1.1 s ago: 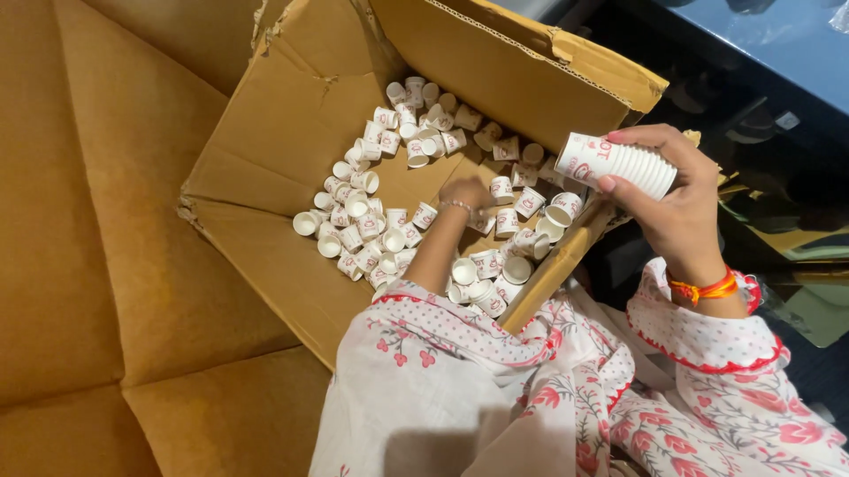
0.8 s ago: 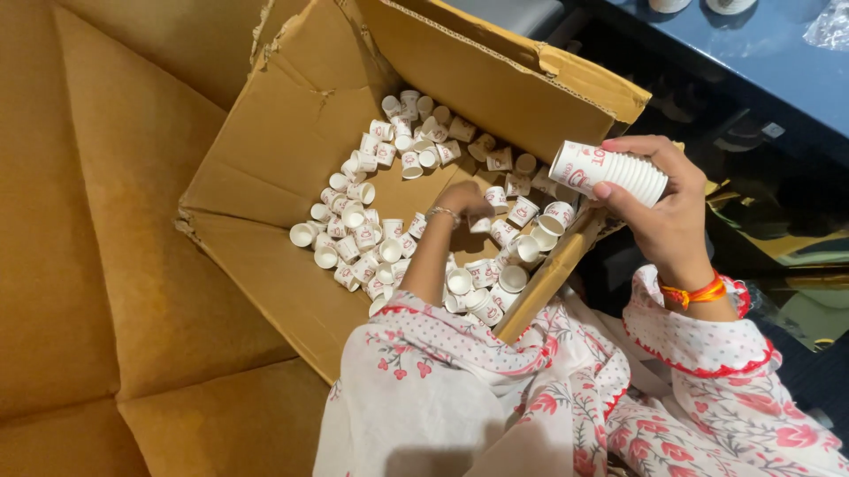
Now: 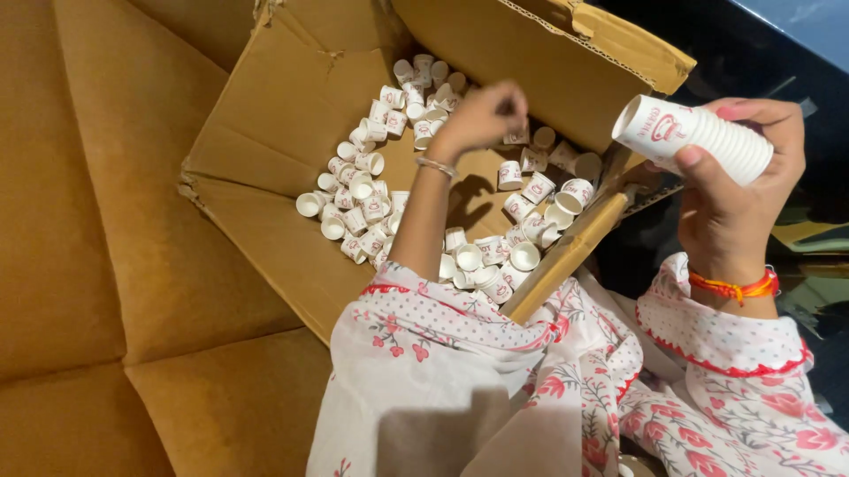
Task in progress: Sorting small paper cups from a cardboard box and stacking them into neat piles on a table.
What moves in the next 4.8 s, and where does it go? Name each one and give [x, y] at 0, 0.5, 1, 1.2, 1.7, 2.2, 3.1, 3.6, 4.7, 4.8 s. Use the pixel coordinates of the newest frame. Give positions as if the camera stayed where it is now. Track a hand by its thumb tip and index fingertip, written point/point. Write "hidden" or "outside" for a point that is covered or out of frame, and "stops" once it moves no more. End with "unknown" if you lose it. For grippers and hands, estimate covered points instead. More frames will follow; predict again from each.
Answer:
stack of nested white paper cups: [694, 140] [670, 151] [643, 179] [664, 174] [689, 154] [676, 163] [645, 165] [661, 169] [813, 208] [806, 212]
small white paper cups with red print: hidden hidden [563, 152] [589, 137] hidden hidden hidden hidden hidden hidden
small white paper cup with red print: hidden hidden hidden hidden hidden [536, 151] [587, 153] hidden hidden hidden
handful of white paper cups: hidden hidden hidden hidden hidden hidden hidden [516, 186] [679, 158] [686, 162]
left hand: [523, 141]/[526, 122] [535, 233]/[531, 226] [576, 195]/[616, 99] [613, 167]/[634, 89] [550, 134]/[534, 120] [547, 167]/[537, 128] [580, 85]/[604, 64] [537, 208]/[527, 178] [692, 142]/[701, 103] [698, 150]/[680, 79]
right hand: [674, 147]/[723, 115] [655, 160]/[704, 124] [624, 195]/[658, 162] [620, 188]/[665, 156] [678, 171]/[720, 138] [662, 181]/[703, 146] [620, 198]/[657, 154] [682, 189]/[696, 143] [802, 236]/outside [795, 242]/outside

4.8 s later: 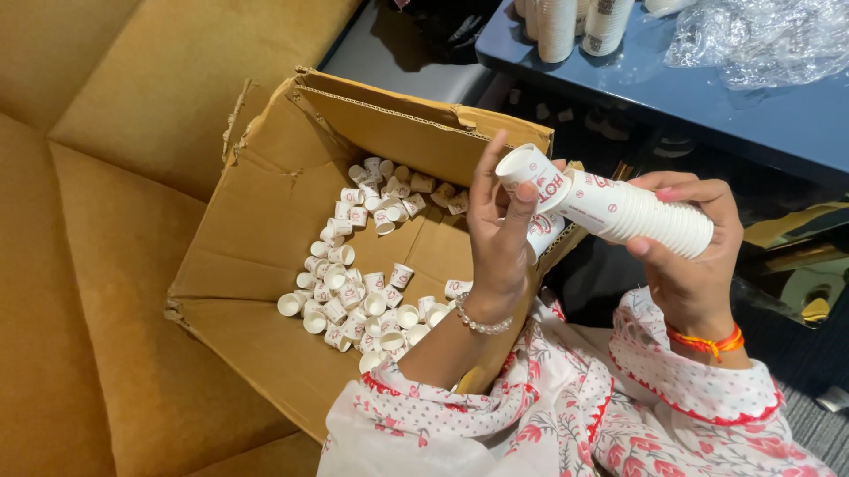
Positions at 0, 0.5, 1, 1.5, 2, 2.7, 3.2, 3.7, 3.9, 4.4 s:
stack of nested white paper cups: [635, 216] [657, 222] [828, 143] outside hidden hidden hidden hidden hidden outside
handful of white paper cups: [536, 196] [582, 256] [776, 181] hidden hidden hidden hidden hidden hidden hidden
handful of white paper cups: hidden hidden hidden hidden hidden hidden hidden [466, 260] [456, 192] [774, 160]
left hand: [529, 187]/[521, 140] [589, 217]/[566, 201] outside/[817, 78] outside outside [461, 320]/[467, 268] [479, 326]/[497, 288] [465, 268]/[469, 241] [459, 210]/[456, 174] [771, 168]/[790, 114]
right hand: [633, 239]/[668, 204] [651, 246]/[691, 210] [771, 190]/[793, 122] outside outside [617, 199]/[607, 186] [531, 240]/[517, 233] [534, 242]/[519, 238] [534, 234]/[526, 214] [755, 180]/[808, 119]

